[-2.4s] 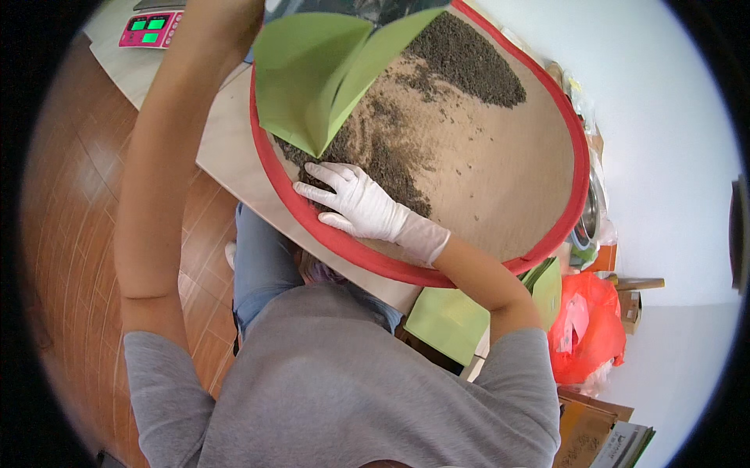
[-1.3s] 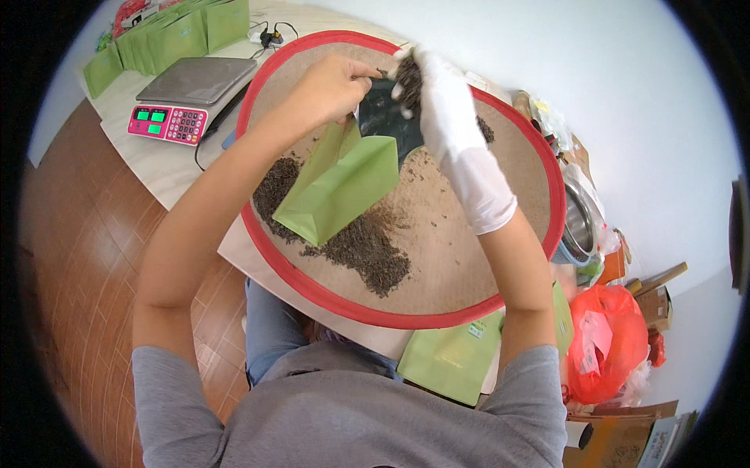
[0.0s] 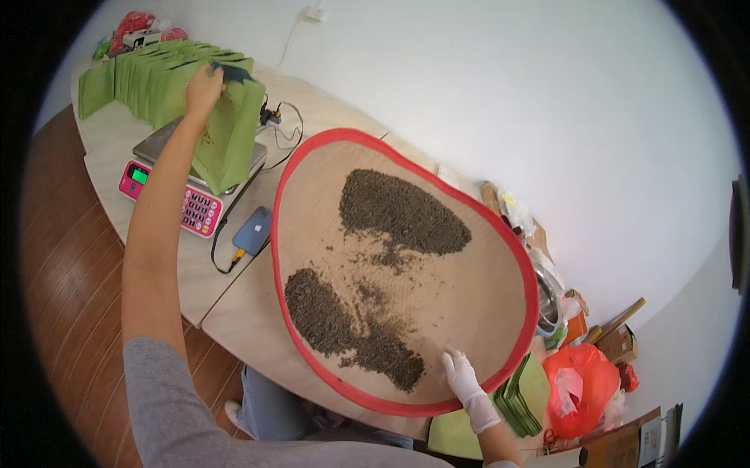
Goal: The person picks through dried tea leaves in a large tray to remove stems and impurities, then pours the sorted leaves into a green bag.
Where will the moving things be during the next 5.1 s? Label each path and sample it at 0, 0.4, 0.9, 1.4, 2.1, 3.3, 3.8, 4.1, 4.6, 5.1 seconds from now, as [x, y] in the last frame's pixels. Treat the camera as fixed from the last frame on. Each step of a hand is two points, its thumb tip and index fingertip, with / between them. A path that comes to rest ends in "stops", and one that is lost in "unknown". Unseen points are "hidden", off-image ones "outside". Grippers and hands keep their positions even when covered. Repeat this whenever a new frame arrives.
green paper bag: [227, 126] [217, 153] stops
large red-rimmed round tray: [396, 275] [396, 275] [391, 279] [372, 277] [377, 286] [373, 292] [371, 296] [373, 292] [391, 302] [391, 302]
left hand: [219, 69]/[212, 65] [216, 194]/[220, 174] [265, 256]/[266, 248] [270, 254]/[265, 244] [269, 246]/[269, 241] [262, 242]/[262, 230] [255, 243]/[257, 232] [233, 254]/[234, 245] [328, 184]/[330, 170] [420, 252]/[424, 251]
right hand: [441, 359]/[447, 348] [380, 339]/[392, 323] [362, 250]/[370, 234] [352, 170]/[365, 164] [372, 267]/[369, 248] [401, 234]/[406, 223] [390, 298]/[386, 280] [408, 328]/[401, 315] [429, 307]/[422, 302] [391, 330]/[390, 325]

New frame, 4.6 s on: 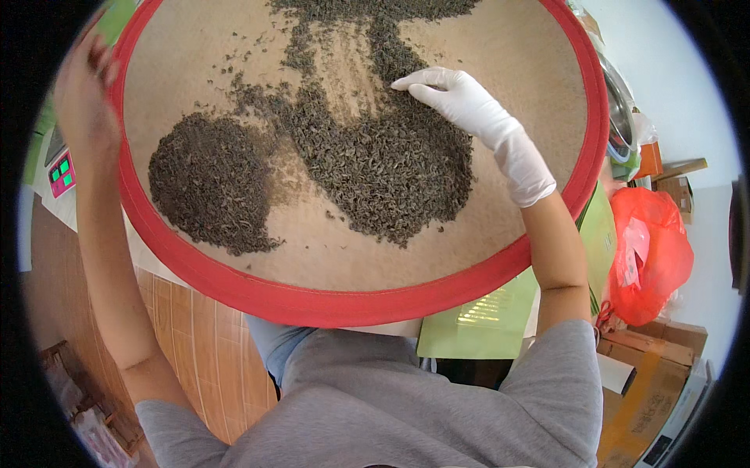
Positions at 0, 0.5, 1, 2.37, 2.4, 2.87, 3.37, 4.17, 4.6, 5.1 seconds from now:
small bunch of tea stems and bits: hidden hidden hidden hidden hidden [326, 133] [304, 120] [330, 140] [258, 101] [245, 100]
right hand: [400, 97]/[389, 91] [346, 153]/[343, 143] [362, 113]/[357, 103] [359, 128]/[359, 124] [360, 122]/[359, 119] [363, 102]/[346, 104] [365, 144]/[367, 128] [363, 113]/[348, 110] [352, 113]/[342, 105] [320, 151]/[314, 143]

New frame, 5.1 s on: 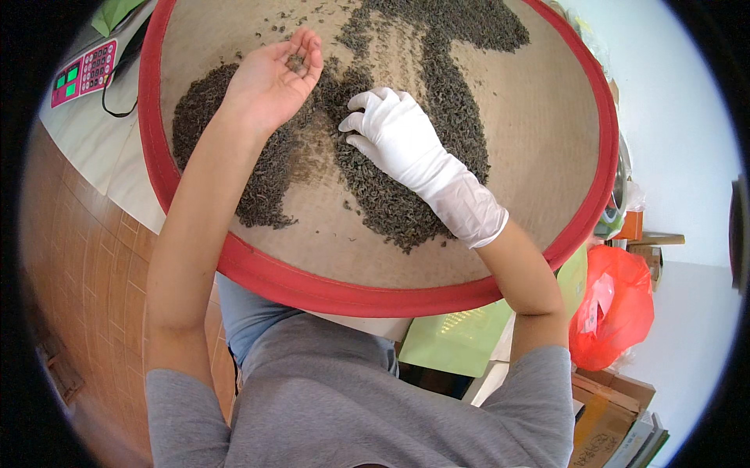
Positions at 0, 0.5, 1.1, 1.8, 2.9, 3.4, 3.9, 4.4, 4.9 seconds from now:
small bunch of tea stems and bits: [296, 63] [312, 78] [340, 99] [294, 61] hidden hidden hidden hidden hidden
left hand: [286, 43]/[306, 34] [309, 54]/[330, 51] [339, 66]/[366, 71] [286, 40]/[313, 32] [317, 65]/[342, 63] [324, 66]/[347, 65] [334, 69]/[356, 70] stops
right hand: [354, 139]/[350, 129] [411, 87]/[405, 85] [396, 79]/[392, 64] [416, 156]/[403, 143] [445, 86]/[466, 58] [417, 39]/[430, 24] [443, 137]/[439, 123] [483, 128]/[472, 122] [404, 203]/[398, 132]

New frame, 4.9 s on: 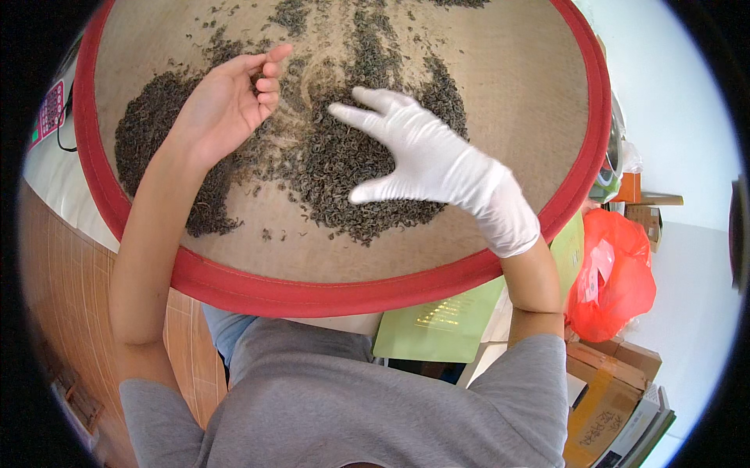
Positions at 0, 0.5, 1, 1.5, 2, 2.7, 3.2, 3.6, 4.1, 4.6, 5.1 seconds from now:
right hand: [359, 186]/[341, 107] [363, 155]/[349, 120] [308, 183]/[296, 160] [319, 148]/[317, 134] [296, 162]/[300, 151] [365, 93]/[352, 81] [393, 104]/[367, 101] [388, 106]/[370, 99] [356, 134]/[356, 99] [352, 153]/[335, 140] [428, 113]/[416, 106]

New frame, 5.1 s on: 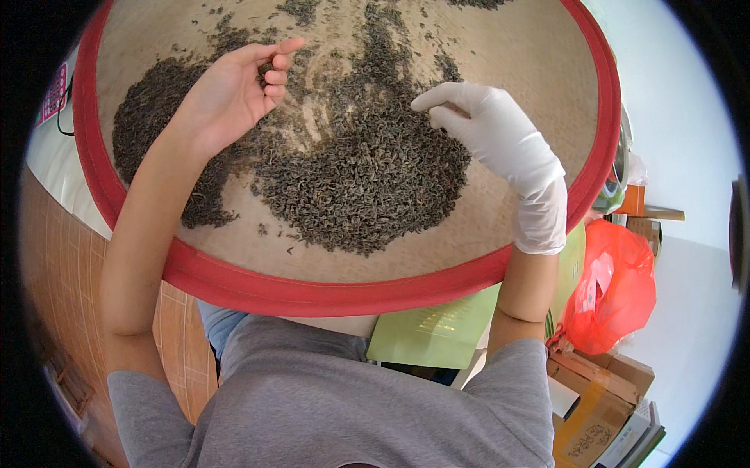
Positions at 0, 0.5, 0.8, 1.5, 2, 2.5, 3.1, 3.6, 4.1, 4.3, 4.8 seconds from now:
small bunch of tea stems and bits: [264, 74] [265, 75] [264, 74] [262, 73] [261, 72] [270, 82] [309, 129] [284, 97] [285, 99] [305, 117] [310, 121]
left hand: [275, 46]/[303, 43] [278, 51]/[303, 48] [266, 44]/[293, 40] [264, 45]/[296, 40] [271, 46]/[300, 42] [282, 56]/[311, 56] [320, 93]/[348, 105] [284, 64]/[311, 66] [288, 66]/[316, 69] [310, 77]/[339, 92] [313, 81]/[352, 98]
right hand: [434, 113]/[421, 105] [427, 80]/[423, 58] [387, 34]/[381, 14] [410, 133]/[398, 122] [391, 168]/[388, 146] [392, 145]/[402, 138] [373, 94]/[374, 83] [345, 142]/[350, 123] [348, 118]/[351, 107] [348, 104]/[342, 100] [445, 63]/[445, 58]

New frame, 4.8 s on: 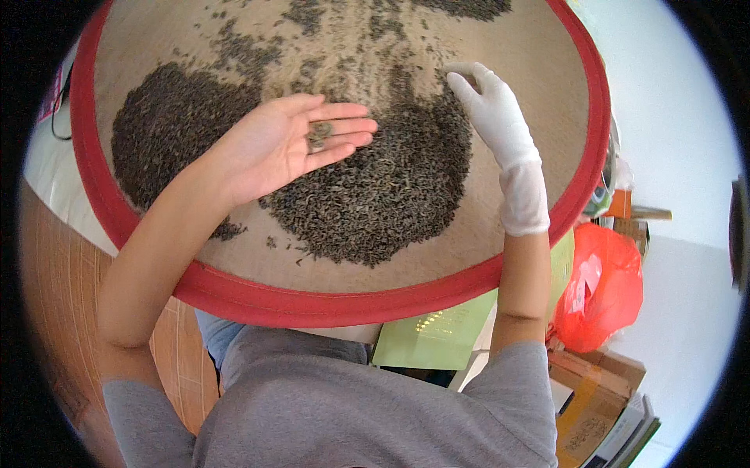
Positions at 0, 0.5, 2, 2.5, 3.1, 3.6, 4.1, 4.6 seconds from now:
small bunch of tea stems and bits: [320, 133] [273, 92] [273, 93] [284, 99] [298, 108] [311, 118] [285, 84] [282, 72]
left hand: [324, 94]/[360, 111] [274, 63]/[299, 60] [278, 63]/[303, 61] unknown
right hand: [449, 78]/[448, 72] [415, 130]/[400, 125] [409, 84]/[361, 97] [392, 120]/[359, 95] [395, 108]/[388, 89] [378, 106]/[372, 95] [313, 208]/[297, 173] [305, 175]/[298, 164]

